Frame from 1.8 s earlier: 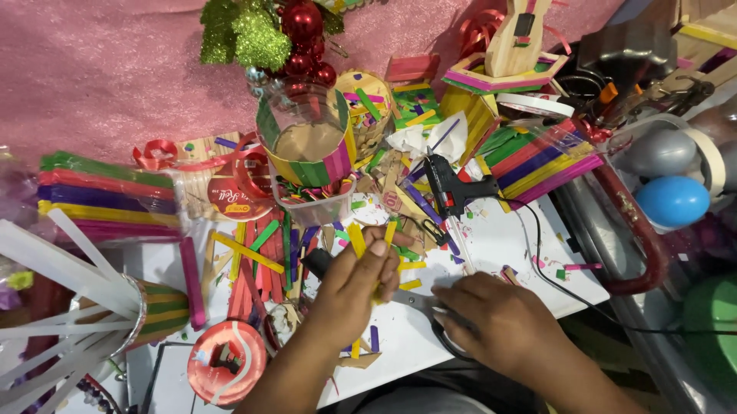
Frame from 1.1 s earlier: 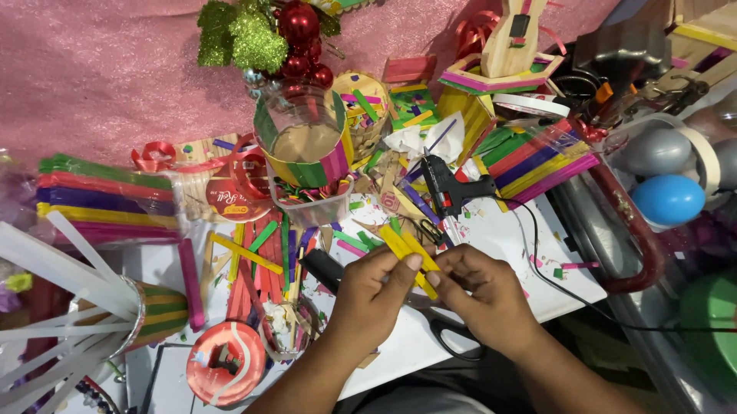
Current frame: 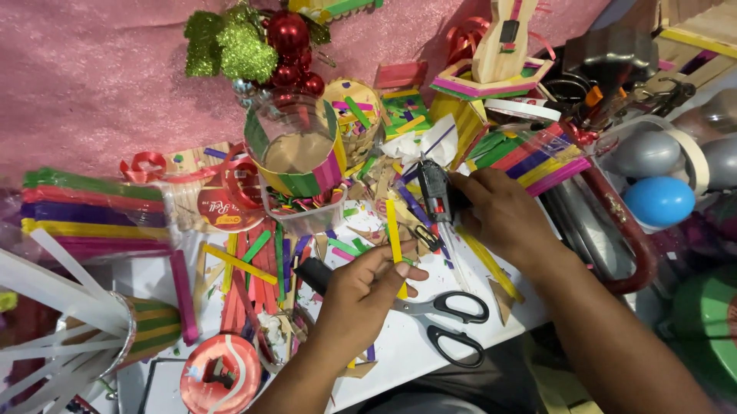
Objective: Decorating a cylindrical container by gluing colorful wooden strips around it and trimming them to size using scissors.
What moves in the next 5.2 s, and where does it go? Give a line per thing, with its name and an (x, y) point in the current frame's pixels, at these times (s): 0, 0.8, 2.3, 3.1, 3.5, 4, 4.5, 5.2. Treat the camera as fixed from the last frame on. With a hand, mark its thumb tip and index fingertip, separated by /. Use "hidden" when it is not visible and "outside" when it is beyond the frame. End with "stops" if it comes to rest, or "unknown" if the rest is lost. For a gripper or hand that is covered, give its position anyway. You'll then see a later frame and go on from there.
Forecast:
black hot glue gun: (438, 192) (460, 208) (455, 215) (460, 204) (464, 199) (469, 196) (460, 211) (474, 191)
right hand: (464, 216)/(451, 176) (470, 227)/(460, 239) (466, 235)/(504, 253) (472, 223)/(509, 244) (473, 220)/(514, 243) (479, 214)/(485, 232) (473, 230)/(470, 244) (482, 209)/(490, 233)

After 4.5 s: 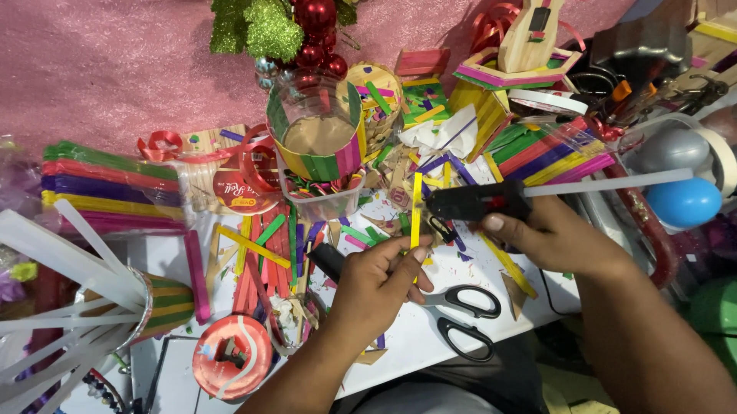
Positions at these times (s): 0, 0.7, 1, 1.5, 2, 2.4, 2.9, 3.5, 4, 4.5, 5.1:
black hot glue gun: (479, 202) (497, 181) (499, 178) (500, 181) (495, 195) (486, 214) (483, 219) (483, 231) stops
left hand: (423, 253)/(433, 241) (423, 258)/(436, 241) (423, 258)/(437, 241) (424, 257)/(437, 240) (424, 256)/(438, 241) (423, 255)/(435, 240) (425, 255)/(438, 252) (420, 254)/(428, 248) (420, 255)/(430, 250) (418, 253)/(427, 255) (419, 252)/(428, 256)
right hand: (491, 222)/(485, 237) (503, 200)/(508, 225) (505, 198)/(511, 225) (508, 199)/(508, 224) (501, 214)/(497, 235) (494, 230)/(494, 258) (497, 232)/(462, 241) (482, 255)/(467, 254) (483, 259)/(518, 279) (488, 253)/(503, 285) (502, 256)/(513, 287)

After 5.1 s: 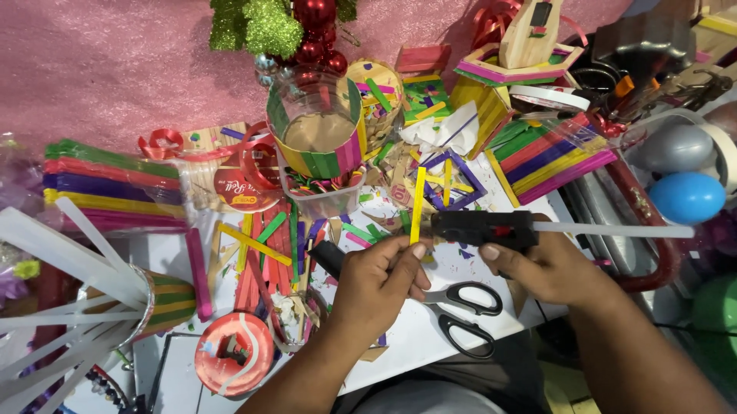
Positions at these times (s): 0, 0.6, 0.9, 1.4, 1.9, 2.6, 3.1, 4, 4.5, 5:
black hot glue gun: (486, 228) (490, 226) (488, 228) (499, 192) (464, 184) (464, 183) (466, 167) stops
yellow wooden strip: (416, 216) (417, 216) (417, 215) (410, 212) (407, 210) (414, 212) (483, 216) (548, 171) (528, 171) (646, 225)
clear cylindrical container with colorful strips: (317, 127) (317, 127) (317, 127) (317, 127) (317, 127) (317, 127) (317, 127) (447, 245) (446, 237) (434, 231)
left hand: (419, 249)/(429, 253) (420, 249)/(430, 255) (421, 250)/(432, 256) (415, 245)/(427, 245) (414, 244)/(426, 239) (420, 248)/(427, 264) (413, 243)/(400, 219) (400, 257)/(405, 242) (479, 300)/(449, 194) (461, 289)/(437, 202)
right hand: (502, 252)/(513, 284) (488, 242)/(495, 276) (486, 243)/(490, 275) (507, 229)/(502, 196) (487, 197)/(484, 169) (480, 223)/(461, 196) (493, 248)/(470, 226) (488, 317)/(554, 170) (475, 289)/(520, 174) (648, 240)/(635, 210)

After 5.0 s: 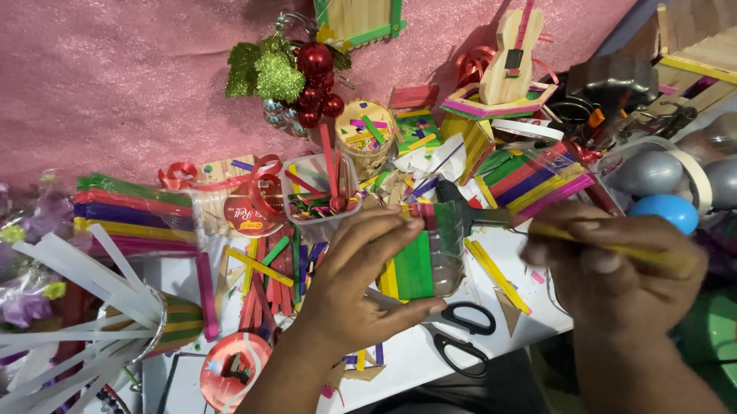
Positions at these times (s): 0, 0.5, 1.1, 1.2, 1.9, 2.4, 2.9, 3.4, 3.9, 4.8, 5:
yellow wooden strip: (599, 244) (482, 226) (460, 233) (460, 233) (456, 236) (455, 238) (453, 241) (454, 244) (470, 223) (473, 230) (474, 230)
clear cylindrical container with colorful strips: (420, 253) (425, 258) (428, 259) (428, 259) (426, 261) (427, 261) (428, 264) (428, 266) (417, 230) stops
left hand: (443, 305)/(417, 226) (447, 310)/(427, 254) (448, 314)/(426, 254) (448, 315)/(426, 252) (449, 314)/(436, 272) (448, 315)/(452, 285) (448, 322)/(450, 289) (447, 324)/(450, 294) (420, 282)/(386, 205) (417, 274)/(391, 216) (418, 274)/(389, 216)
right hand: (600, 257)/(590, 231) (490, 213)/(490, 181) (463, 221)/(464, 191) (462, 223)/(465, 192) (457, 225)/(456, 197) (456, 224)/(453, 198) (453, 226)/(443, 197) (451, 257)/(455, 259) (462, 240)/(469, 245) (446, 266)/(448, 242) (447, 263)/(448, 239)

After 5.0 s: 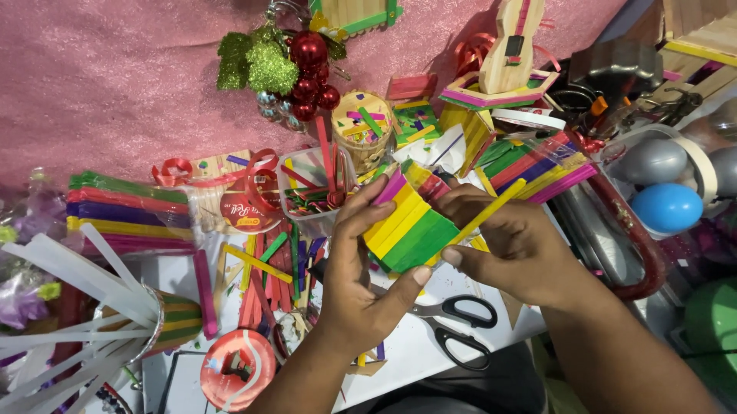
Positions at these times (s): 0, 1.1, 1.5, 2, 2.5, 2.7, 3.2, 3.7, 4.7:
yellow wooden strip: (476, 222) (491, 221) (493, 151) (447, 142) (424, 158) (408, 179) (392, 161) (410, 140) (456, 166)
clear cylindrical container with colorful strips: (412, 221) (415, 225) (437, 207) (456, 211) (469, 218) (463, 228) (443, 219) (438, 209) (408, 217)
left hand: (419, 268)/(389, 209) (438, 277)/(366, 203) (425, 267)/(388, 228) (442, 273)/(435, 258) (435, 272)/(408, 244) (431, 267)/(406, 231) (431, 260)/(438, 250) (410, 249)/(417, 233) (401, 252)/(363, 201)
right hand: (449, 256)/(449, 232) (467, 251)/(461, 228) (493, 197)/(488, 168) (517, 186)/(451, 173) (512, 179)/(444, 173) (507, 181)/(438, 178) (490, 213)/(446, 179) (482, 219)/(472, 175) (475, 282)/(473, 250)

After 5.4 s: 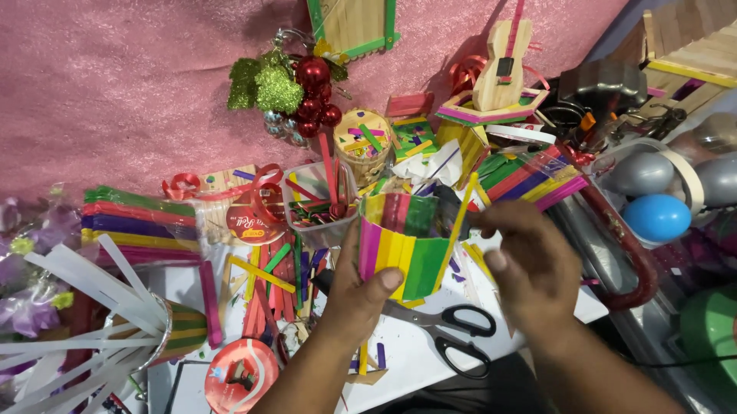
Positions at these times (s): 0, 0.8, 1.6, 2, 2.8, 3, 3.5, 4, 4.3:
yellow wooden strip: (457, 228) (462, 250) (458, 255) (447, 241) (469, 235) (521, 225) (642, 163) (599, 59) (536, 38)
clear cylindrical container with colorful strips: (405, 245) (430, 256) (414, 256) (408, 244) (401, 241) (395, 235) (405, 249) (420, 261) (417, 262)
left hand: (397, 271)/(380, 207) (451, 286)/(443, 252) (441, 281)/(438, 280) (436, 273)/(440, 268) (430, 263)/(431, 256) (409, 256)/(408, 252) (436, 285)/(433, 269) (445, 298)/(441, 291) (445, 300)/(440, 293)
right hand: (492, 253)/(487, 220) (464, 254)/(466, 257) (462, 260)/(438, 261) (441, 256)/(459, 260) (465, 239)/(459, 236) (525, 223)/(515, 222) (661, 163)/(670, 152) (575, 59)/(572, 60) (568, 8)/(555, 38)

